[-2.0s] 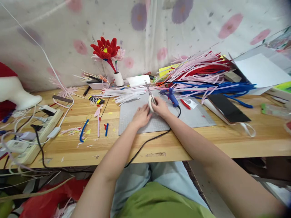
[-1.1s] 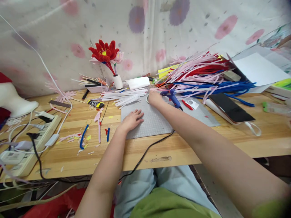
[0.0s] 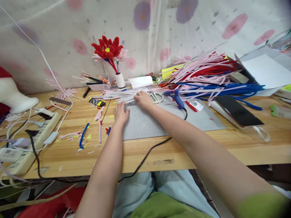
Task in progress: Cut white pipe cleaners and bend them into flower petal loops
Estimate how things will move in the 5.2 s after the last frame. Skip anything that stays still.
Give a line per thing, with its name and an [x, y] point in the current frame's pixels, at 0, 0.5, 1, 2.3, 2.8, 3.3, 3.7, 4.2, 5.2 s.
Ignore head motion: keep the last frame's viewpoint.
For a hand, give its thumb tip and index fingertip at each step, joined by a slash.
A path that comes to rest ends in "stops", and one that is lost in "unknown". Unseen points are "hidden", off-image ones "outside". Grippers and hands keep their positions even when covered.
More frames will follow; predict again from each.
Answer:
short white pipe cleaner: [130, 102] [133, 103] [139, 101] [143, 105] [145, 107] [147, 109] [146, 109] [140, 107] [145, 110]
left hand: [128, 109]/[125, 101] [127, 107]/[126, 104] [141, 108]/[142, 109] [145, 114]/[145, 116] [147, 115]/[147, 117] [149, 116]/[147, 118] [150, 116]/[147, 119] [138, 113]/[138, 116] [133, 104]/[134, 105]
right hand: [136, 100]/[135, 100] [138, 96]/[136, 93] [144, 103]/[145, 105] [144, 102]/[141, 102] [144, 102]/[143, 103] [145, 103]/[147, 103] [145, 103]/[147, 103] [147, 98]/[146, 98] [150, 102]/[147, 98]

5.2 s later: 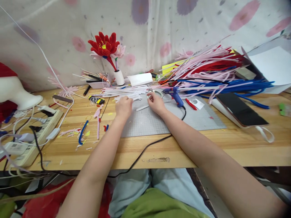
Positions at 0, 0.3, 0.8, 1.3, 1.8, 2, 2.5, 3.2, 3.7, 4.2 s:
short white pipe cleaner: [136, 99] [140, 103] [136, 100] [135, 104] [133, 104] [137, 104] [139, 106] [141, 107] [137, 107] [140, 106]
left hand: [131, 102]/[132, 103] [139, 105]/[140, 103] [136, 106]/[139, 107] [141, 109]/[143, 111] [142, 111]/[144, 113] [145, 111]/[143, 115] [147, 112]/[144, 115] [146, 113]/[143, 116] [135, 109]/[132, 106] [120, 108]/[115, 100]
right hand: [148, 100]/[146, 96] [142, 104]/[141, 104] [143, 100]/[145, 100] [140, 105]/[142, 104] [138, 105]/[141, 105] [141, 101]/[139, 101] [141, 99]/[140, 102] [142, 99]/[146, 100] [145, 102]/[145, 104] [148, 97]/[147, 99]

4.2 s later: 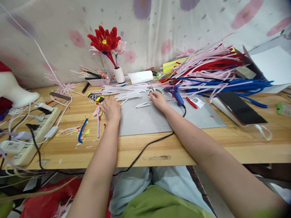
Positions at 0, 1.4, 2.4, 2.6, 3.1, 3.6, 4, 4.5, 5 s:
short white pipe cleaner: hidden [130, 98] [153, 92] [152, 93] [150, 93] [137, 97] [138, 96] [141, 102] [144, 106]
short white pipe cleaner: hidden hidden [140, 107] [133, 104] [135, 95] hidden hidden hidden hidden
left hand: [120, 106]/[115, 98] [132, 104]/[134, 102] [138, 100]/[132, 94] [134, 97]/[131, 90] [129, 99]/[132, 99] [130, 97]/[132, 93] [135, 102]/[138, 102] [144, 105]/[144, 107] [146, 107]/[145, 109]
right hand: [149, 95]/[147, 97] [148, 96]/[145, 89] [151, 94]/[152, 94] [151, 95]/[152, 95] [150, 96]/[149, 95] [145, 99]/[143, 100] [142, 97]/[142, 98] [142, 101]/[143, 100] [145, 99]/[144, 101]

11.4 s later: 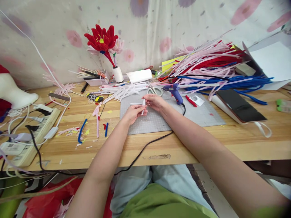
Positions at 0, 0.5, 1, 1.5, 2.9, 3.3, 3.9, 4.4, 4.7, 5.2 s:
white-handled scissors: [153, 90] [153, 90] [153, 90] [153, 90] [150, 91] [152, 93] [154, 97] [143, 104] stops
short white pipe cleaner: [143, 106] [140, 102] [141, 105] [141, 108] [134, 100] [133, 99] [134, 105] stops
left hand: [146, 107]/[147, 107] [144, 107]/[143, 107] [144, 107]/[143, 108] [145, 107]/[143, 109] [131, 100]/[132, 103] [130, 100]/[131, 102] [131, 104]/[131, 107] stops
right hand: [143, 98]/[143, 98] [144, 96]/[142, 97] [142, 97]/[141, 98] [139, 100]/[140, 97] [152, 95]/[153, 91] unknown

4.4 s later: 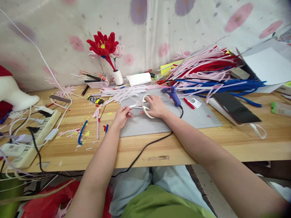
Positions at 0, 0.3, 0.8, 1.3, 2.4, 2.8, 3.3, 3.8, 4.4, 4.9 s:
left hand: [131, 107]/[131, 109] [131, 107]/[131, 109] [132, 106]/[131, 109] [139, 108]/[138, 110] [139, 109]/[136, 110] [139, 110]/[136, 110] stops
right hand: [142, 110]/[144, 101] [141, 110]/[143, 101] [140, 110]/[144, 101] [140, 111]/[143, 102] [139, 115]/[142, 105] [139, 115]/[142, 106] stops

